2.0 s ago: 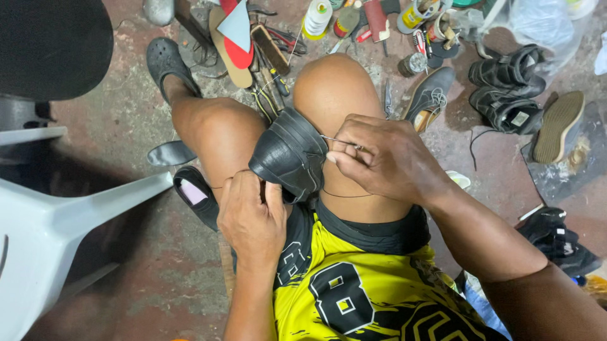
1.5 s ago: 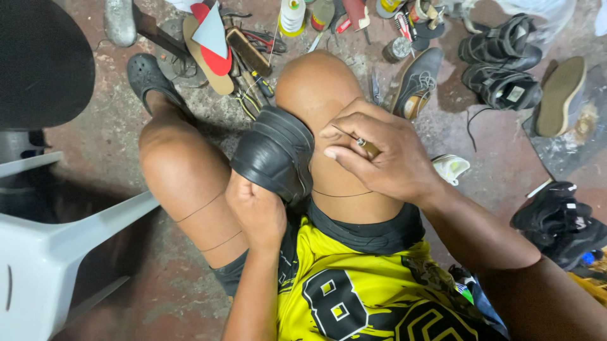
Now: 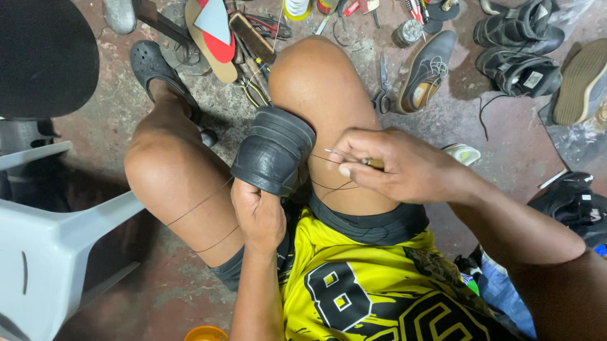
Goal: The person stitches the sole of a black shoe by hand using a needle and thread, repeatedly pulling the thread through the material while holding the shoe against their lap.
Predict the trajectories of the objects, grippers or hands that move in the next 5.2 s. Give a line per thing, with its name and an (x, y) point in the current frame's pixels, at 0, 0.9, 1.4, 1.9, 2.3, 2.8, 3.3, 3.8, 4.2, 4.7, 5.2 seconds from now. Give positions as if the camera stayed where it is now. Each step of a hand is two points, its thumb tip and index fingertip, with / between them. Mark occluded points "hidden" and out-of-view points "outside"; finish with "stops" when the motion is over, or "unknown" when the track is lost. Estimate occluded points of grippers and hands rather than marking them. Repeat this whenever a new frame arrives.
black leather shoe: (273, 152) (263, 189) (269, 168) (274, 157) (273, 152) (270, 151) (271, 152) (271, 152) (268, 153) (273, 149) (285, 149)
stitching awl needle: (362, 161) (248, 146) (400, 94) (549, 42) (325, 154) (310, 157) (296, 155) (295, 156) (311, 148) (330, 138) (359, 131)
black thread: (330, 163) (334, 201) (305, 169) (346, 135) (339, 122) (333, 122) (333, 122) (333, 122) (333, 122) (172, 215) (199, 223)
left hand: (272, 169)/(278, 160) (272, 175)/(282, 165) (238, 195)/(254, 160) (259, 167)/(265, 152) (261, 165)/(266, 151) (263, 167)/(269, 154) (280, 170)/(275, 157) (287, 174)/(281, 160) (285, 176)/(280, 167) (170, 236)/(142, 226) (205, 208)/(212, 214)
right hand: (346, 173)/(344, 166) (234, 157)/(264, 154) (296, 111)/(299, 117) outside/(518, 18) (334, 157)/(315, 141) (322, 162)/(298, 146) (337, 179)/(307, 152) (330, 158)/(322, 156) (301, 160)/(293, 154) (327, 147)/(326, 136) (348, 145)/(342, 131)

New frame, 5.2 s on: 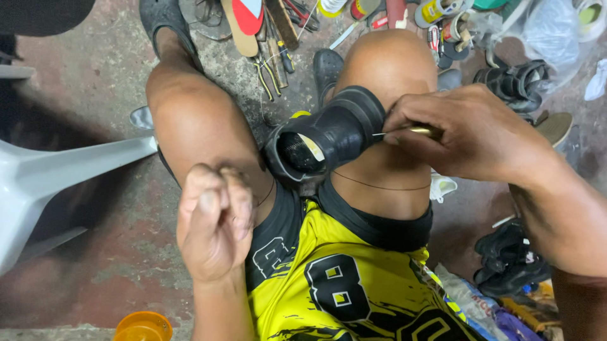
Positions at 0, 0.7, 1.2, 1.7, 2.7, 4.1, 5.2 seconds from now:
black leather shoe: (325, 134) (337, 128) (330, 136) (324, 139) (303, 137) (307, 140) (302, 133)
stitching awl needle: (410, 132) (440, 123) (430, 127) (405, 137) (354, 142) hidden (362, 167)
black thread: (266, 192) (236, 213) (293, 195) (310, 189) (377, 176) (387, 129) (418, 112)
left hand: (234, 180)/(237, 188) (335, 187)/(320, 164) (250, 188)/(262, 192) (279, 204)/(266, 186) (301, 153)/(303, 153) (265, 176)/(258, 158) (348, 174)/(323, 114)
right hand: (393, 144)/(391, 128) (423, 135)/(421, 125) (413, 138)/(407, 127) (387, 149)/(390, 141) (378, 153)/(372, 141) (378, 147)/(409, 129) (347, 181)/(352, 163)

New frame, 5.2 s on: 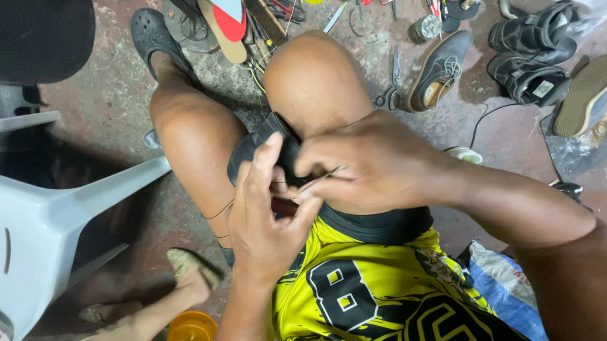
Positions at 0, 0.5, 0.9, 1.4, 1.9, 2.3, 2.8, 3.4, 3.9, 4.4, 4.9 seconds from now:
black leather shoe: (264, 152) (270, 152) (276, 148) (272, 156) (269, 155) (293, 154) (291, 153) (299, 192) (302, 197) (302, 199) (297, 197)
stitching awl needle: (325, 176) (318, 179) (312, 182) (306, 156) (307, 158) (347, 152) (386, 152) (329, 146) (328, 167) (317, 163) (304, 160)
black thread: (341, 128) (334, 117) (319, 194) (266, 206) (243, 185) (343, 192) (346, 193) (379, 214) (386, 187) (388, 184) (203, 229)
left hand: (316, 184)/(269, 135) (325, 190)/(246, 136) (315, 190)/(254, 143) (273, 203)/(247, 207) (160, 238)/(157, 246) (282, 177)/(280, 173) (287, 167)/(290, 162) (327, 229)/(325, 223) (335, 235)/(331, 227) (335, 239)/(335, 228) (340, 235)/(338, 225)
right hand: (312, 193)/(316, 174) (484, 35)/(478, 32) (326, 165)/(309, 140) (297, 184)/(269, 133) (295, 181)/(271, 140) (320, 182)/(301, 133) (378, 181)/(349, 102) (349, 152)/(293, 145) (338, 167)/(335, 158) (391, 148)/(377, 143) (309, 178)/(293, 151)

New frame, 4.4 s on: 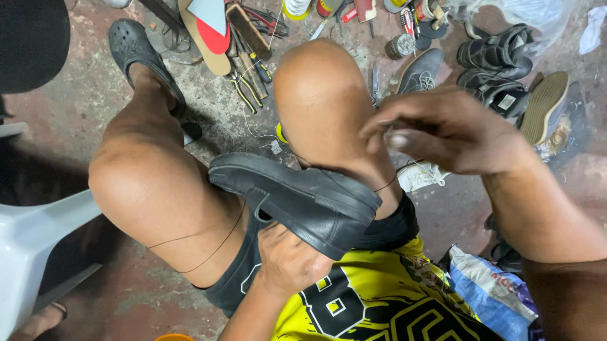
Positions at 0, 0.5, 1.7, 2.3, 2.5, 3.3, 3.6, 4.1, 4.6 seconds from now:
black leather shoe: (299, 201) (293, 200) (291, 179) (283, 179) (276, 177) (269, 185) (272, 176) (264, 168) (264, 166)
stitching awl needle: (316, 164) (304, 160) (374, 166) (359, 141) (338, 164) (286, 135) (365, 135) (338, 154) (315, 171)
black thread: (384, 186) (201, 230) (338, 187) (315, 112) (298, 111) (322, 195) (296, 119) (336, 142) (321, 197)
left hand: (332, 240)/(333, 229) (337, 236)/(335, 227) (285, 202)/(289, 181) (289, 190)/(289, 195) (286, 188)/(282, 203) (286, 185)/(287, 186) (257, 192)/(264, 168) (257, 186)/(261, 161) (257, 185)/(261, 162)
right hand: (389, 149)/(375, 144) (310, 177)/(294, 151) (355, 192)/(363, 184) (348, 155)/(353, 168) (312, 182)/(328, 185) (241, 145)/(271, 155) (350, 97)/(354, 117) (538, 50)/(517, 61) (329, 175)/(307, 164)

